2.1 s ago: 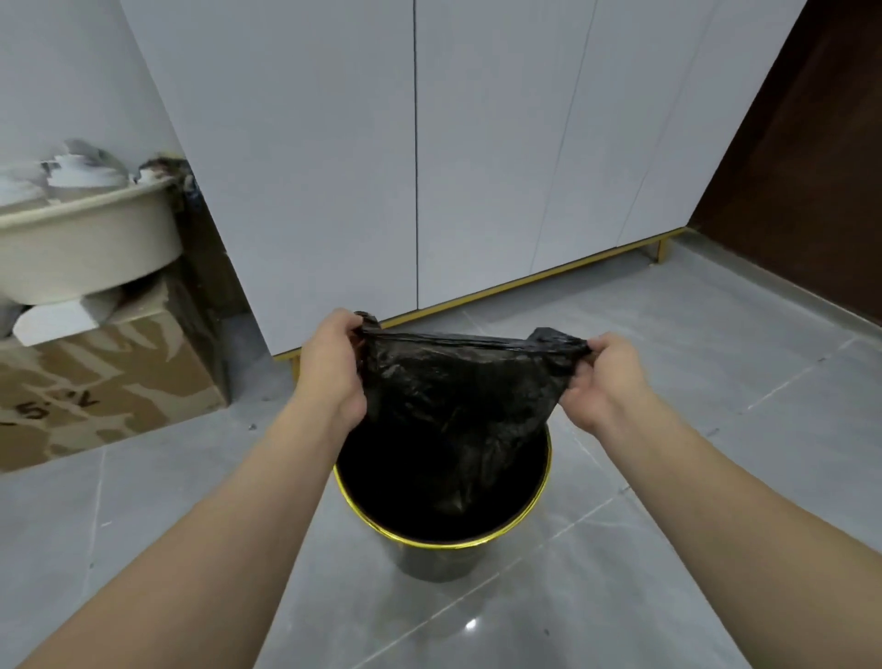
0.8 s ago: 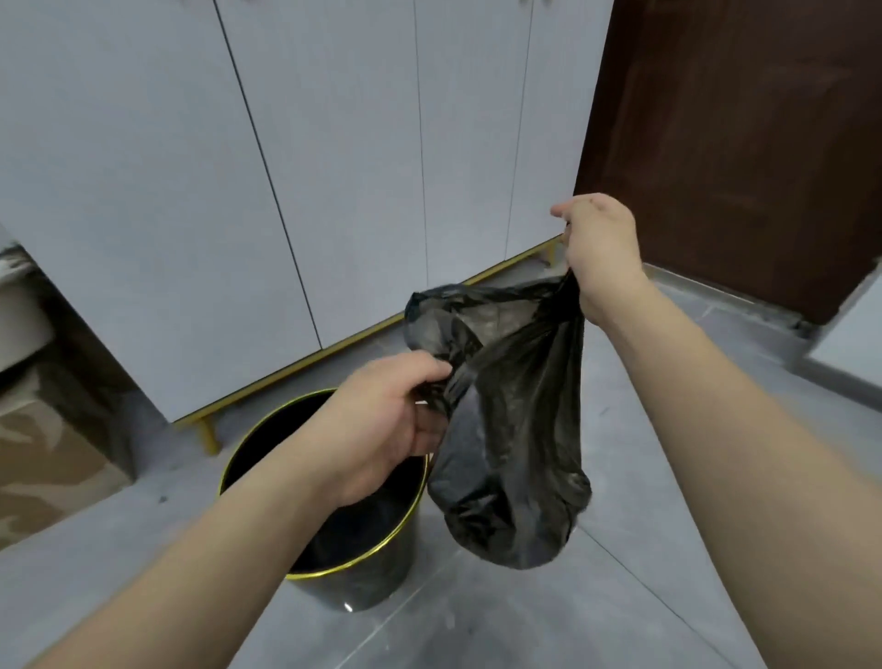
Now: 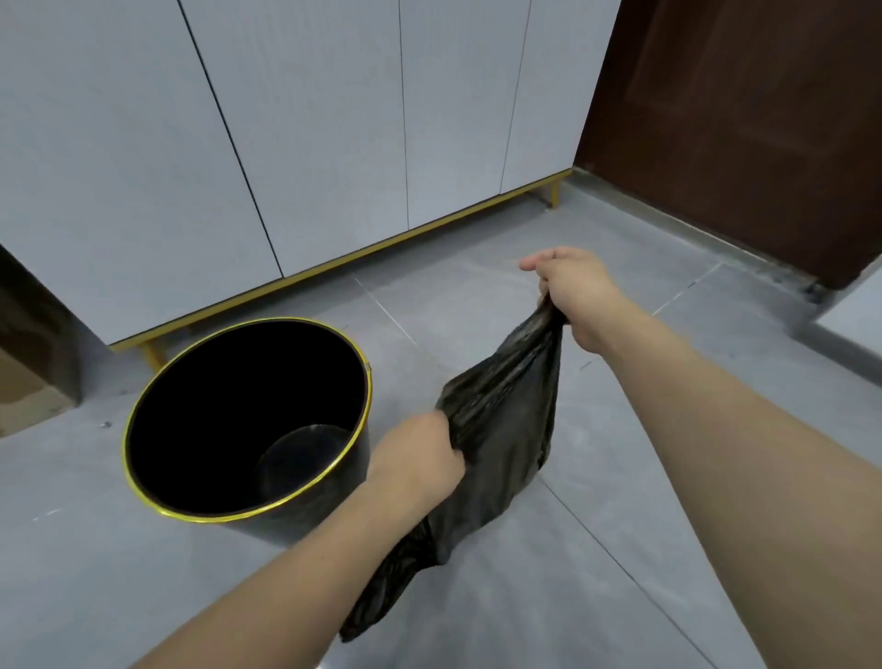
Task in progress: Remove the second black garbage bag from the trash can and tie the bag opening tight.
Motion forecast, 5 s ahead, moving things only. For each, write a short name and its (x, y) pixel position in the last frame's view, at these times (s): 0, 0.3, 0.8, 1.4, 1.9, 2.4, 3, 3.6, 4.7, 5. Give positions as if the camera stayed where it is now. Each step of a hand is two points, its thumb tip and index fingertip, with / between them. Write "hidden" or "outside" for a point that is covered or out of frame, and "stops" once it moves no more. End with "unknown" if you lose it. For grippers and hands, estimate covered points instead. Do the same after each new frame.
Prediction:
black garbage bag: (496, 439) (491, 444) (476, 470) (506, 574) (482, 452) (487, 464) (497, 463) (532, 442) (519, 479) (513, 476)
left hand: (455, 445)/(441, 433) (454, 429)/(450, 443) (405, 542)/(410, 551) outside (431, 503)/(413, 487) (410, 537)/(426, 530) (442, 573)/(447, 550) (444, 575)/(454, 562) (447, 563)/(473, 544) (433, 570)/(441, 545)
right hand: (547, 268)/(517, 269) (521, 377)/(489, 307) (504, 416)/(503, 400) (590, 516)/(606, 530) (556, 445)/(556, 454) (552, 458)/(556, 472) (556, 423)/(547, 411) (587, 379)/(570, 371) (510, 434)/(498, 414) (497, 443)/(490, 419)

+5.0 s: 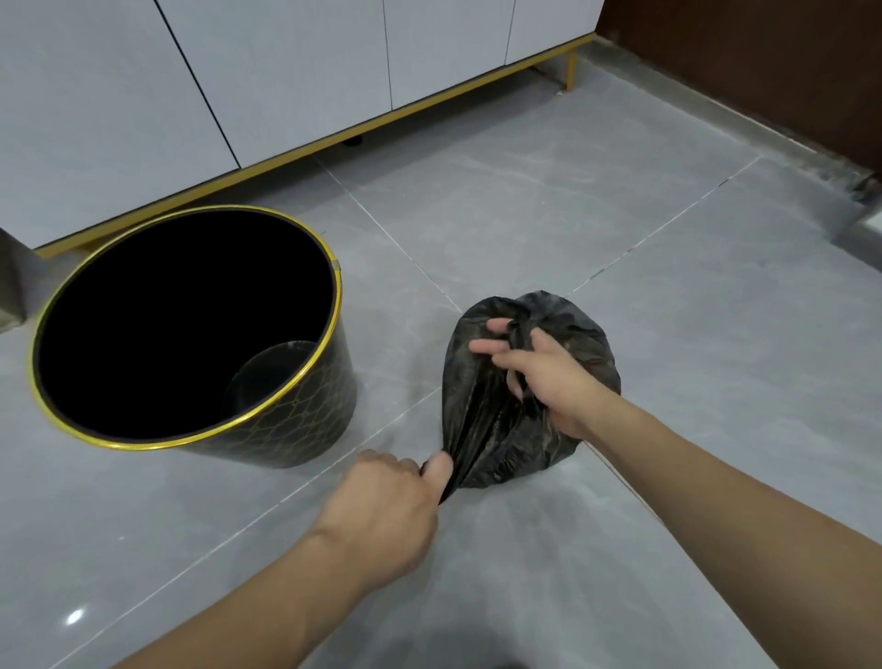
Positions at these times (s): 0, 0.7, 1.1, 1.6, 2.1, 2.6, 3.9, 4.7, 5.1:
black garbage bag: (513, 393) (506, 393) (495, 436) (493, 436) (509, 424) (515, 443) (507, 441) (490, 427) (484, 391)
left hand: (420, 494)/(429, 467) (407, 379)/(425, 373) (450, 380)/(445, 394) (444, 386)/(437, 401) (496, 358)/(509, 360) (519, 411)/(524, 368) (456, 365)/(472, 386) (443, 428)/(420, 417) (480, 457)/(482, 447)
right hand: (495, 357)/(488, 330) (476, 419)/(449, 397) (496, 450)/(493, 446) (499, 418)/(514, 407) (555, 402)/(542, 379) (549, 404)/(542, 392) (567, 352)/(559, 384) (532, 386)/(562, 424) (523, 365)/(505, 369)

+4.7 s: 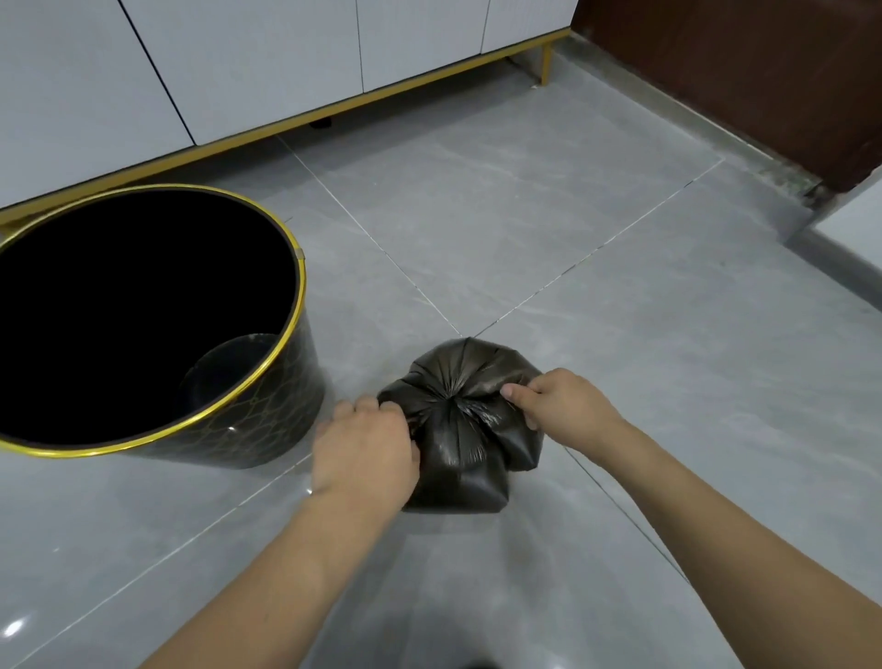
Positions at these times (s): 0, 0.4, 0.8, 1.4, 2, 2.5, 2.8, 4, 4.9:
black garbage bag: (462, 425) (456, 387) (453, 394) (447, 419) (460, 385) (457, 420) (460, 437) (455, 465) (463, 472)
left hand: (413, 426)/(390, 414) (451, 456)/(453, 444) (432, 468)/(432, 468) (404, 400)/(397, 413) (400, 379)/(400, 401) (417, 357)/(426, 368) (439, 375)/(440, 386) (438, 399)/(451, 392) (451, 439)/(455, 407)
right hand: (504, 382)/(533, 420) (495, 361)/(477, 365) (460, 386)/(445, 394) (456, 434)/(475, 432) (488, 404)/(487, 401) (488, 408)/(479, 392) (481, 415)/(466, 403) (471, 414)/(462, 417) (492, 414)/(511, 417)

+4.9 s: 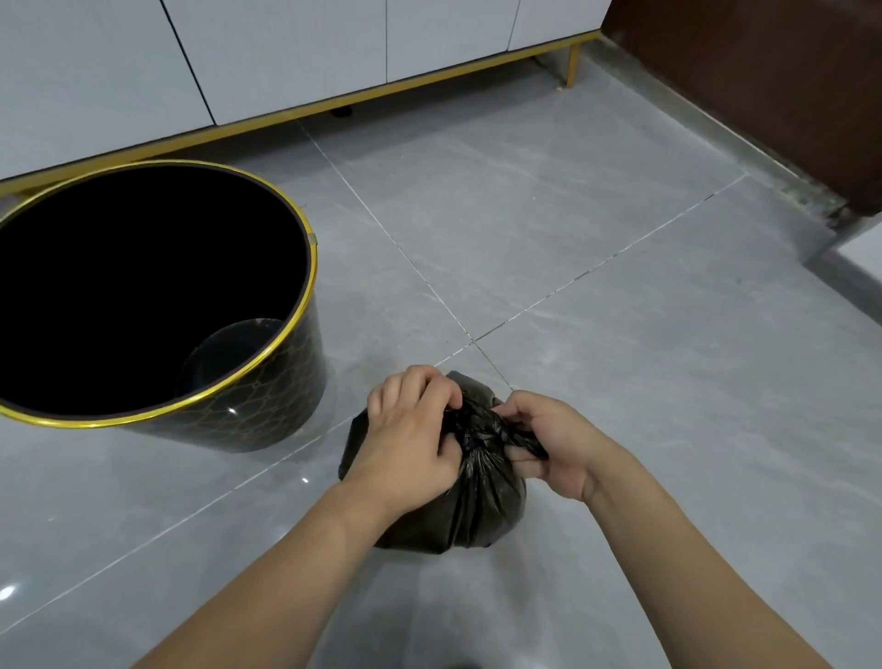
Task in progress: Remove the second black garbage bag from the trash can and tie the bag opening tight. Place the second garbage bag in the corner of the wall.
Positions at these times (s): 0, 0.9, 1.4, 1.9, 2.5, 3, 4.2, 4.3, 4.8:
black garbage bag: (462, 472) (465, 446) (452, 442) (452, 438) (508, 209) hidden hidden hidden hidden
left hand: (452, 438)/(459, 406) (449, 410)/(445, 425) (381, 416)/(390, 427) (398, 409)/(400, 384) (416, 157)/(427, 157) unknown
right hand: (496, 415)/(515, 420) (512, 398)/(496, 364) (523, 392)/(509, 376) (500, 394)/(500, 387) (585, 174)/(582, 186) unknown

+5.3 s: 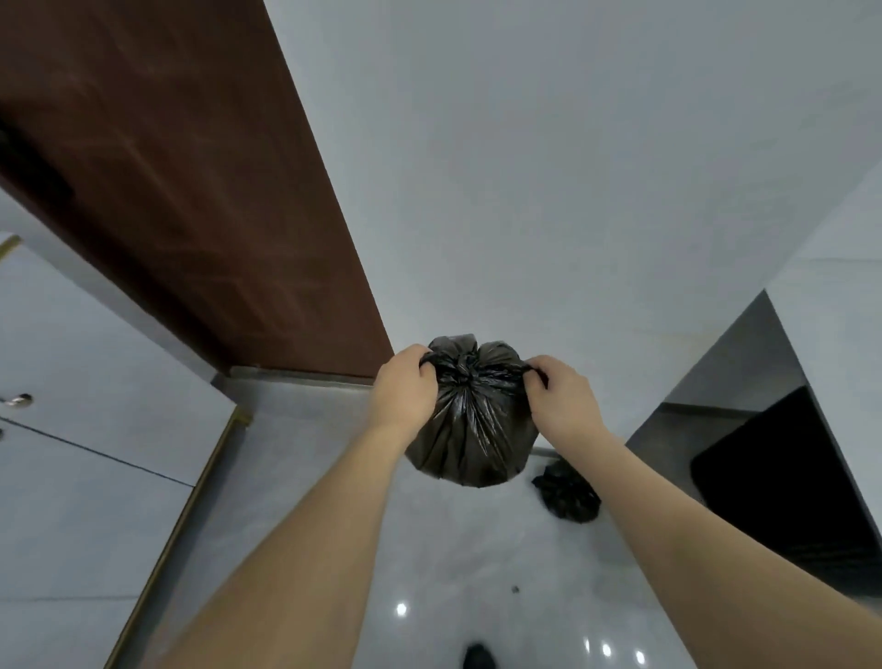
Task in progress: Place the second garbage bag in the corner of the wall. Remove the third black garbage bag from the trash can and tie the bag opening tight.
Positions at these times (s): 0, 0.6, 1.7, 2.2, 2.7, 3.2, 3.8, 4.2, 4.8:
black garbage bag: (473, 410) (504, 477) (511, 486) (511, 486) hidden hidden hidden hidden hidden
left hand: (420, 360)/(435, 362) (483, 462)/(487, 460) (468, 374)/(461, 355) (320, 254)/(291, 200) outside unknown
right hand: (533, 371)/(516, 370) (530, 465)/(524, 466) (521, 379)/(520, 358) (458, 258)/(452, 203) outside unknown

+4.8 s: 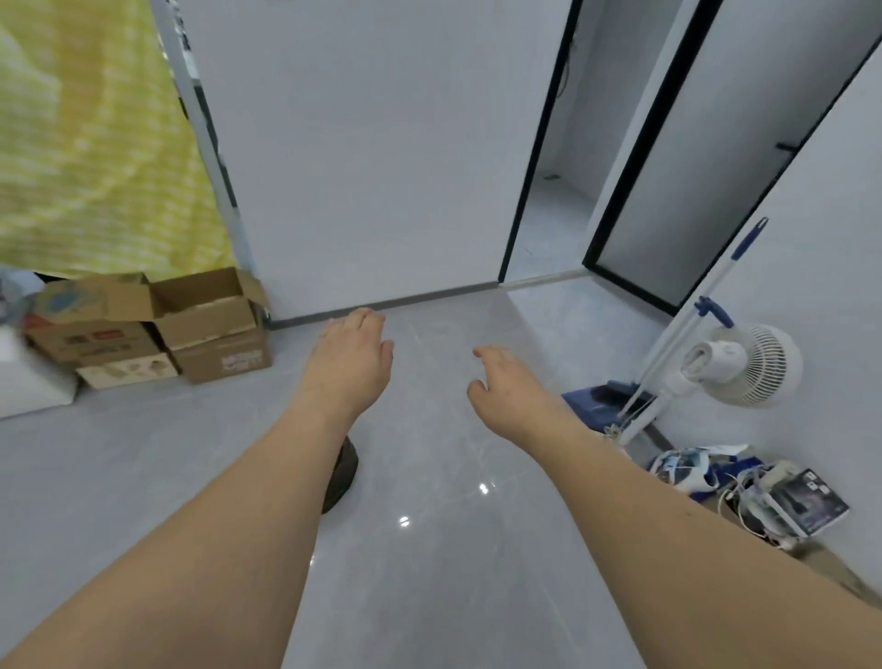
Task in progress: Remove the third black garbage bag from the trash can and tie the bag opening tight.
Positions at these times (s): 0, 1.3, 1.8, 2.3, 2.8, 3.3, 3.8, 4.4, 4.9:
black garbage bag: (339, 473) (339, 473) (303, 466) (306, 454) (308, 431) (354, 433) (370, 500) (381, 501) (372, 497)
left hand: (383, 342)/(373, 322) (258, 462)/(264, 472) (270, 477)/(285, 476) (278, 434)/(275, 437) (277, 404)/(275, 406) (333, 418)/(332, 428) (332, 518)/(322, 520) (373, 486)/(367, 485) (342, 472)/(339, 469)
right hand: (477, 377)/(480, 346) (337, 478)/(342, 492) (329, 489)/(322, 496) (338, 453)/(336, 456) (336, 408)/(331, 408) (389, 409)/(382, 421) (397, 468)/(398, 474) (426, 471)/(425, 465) (435, 479)/(433, 479)

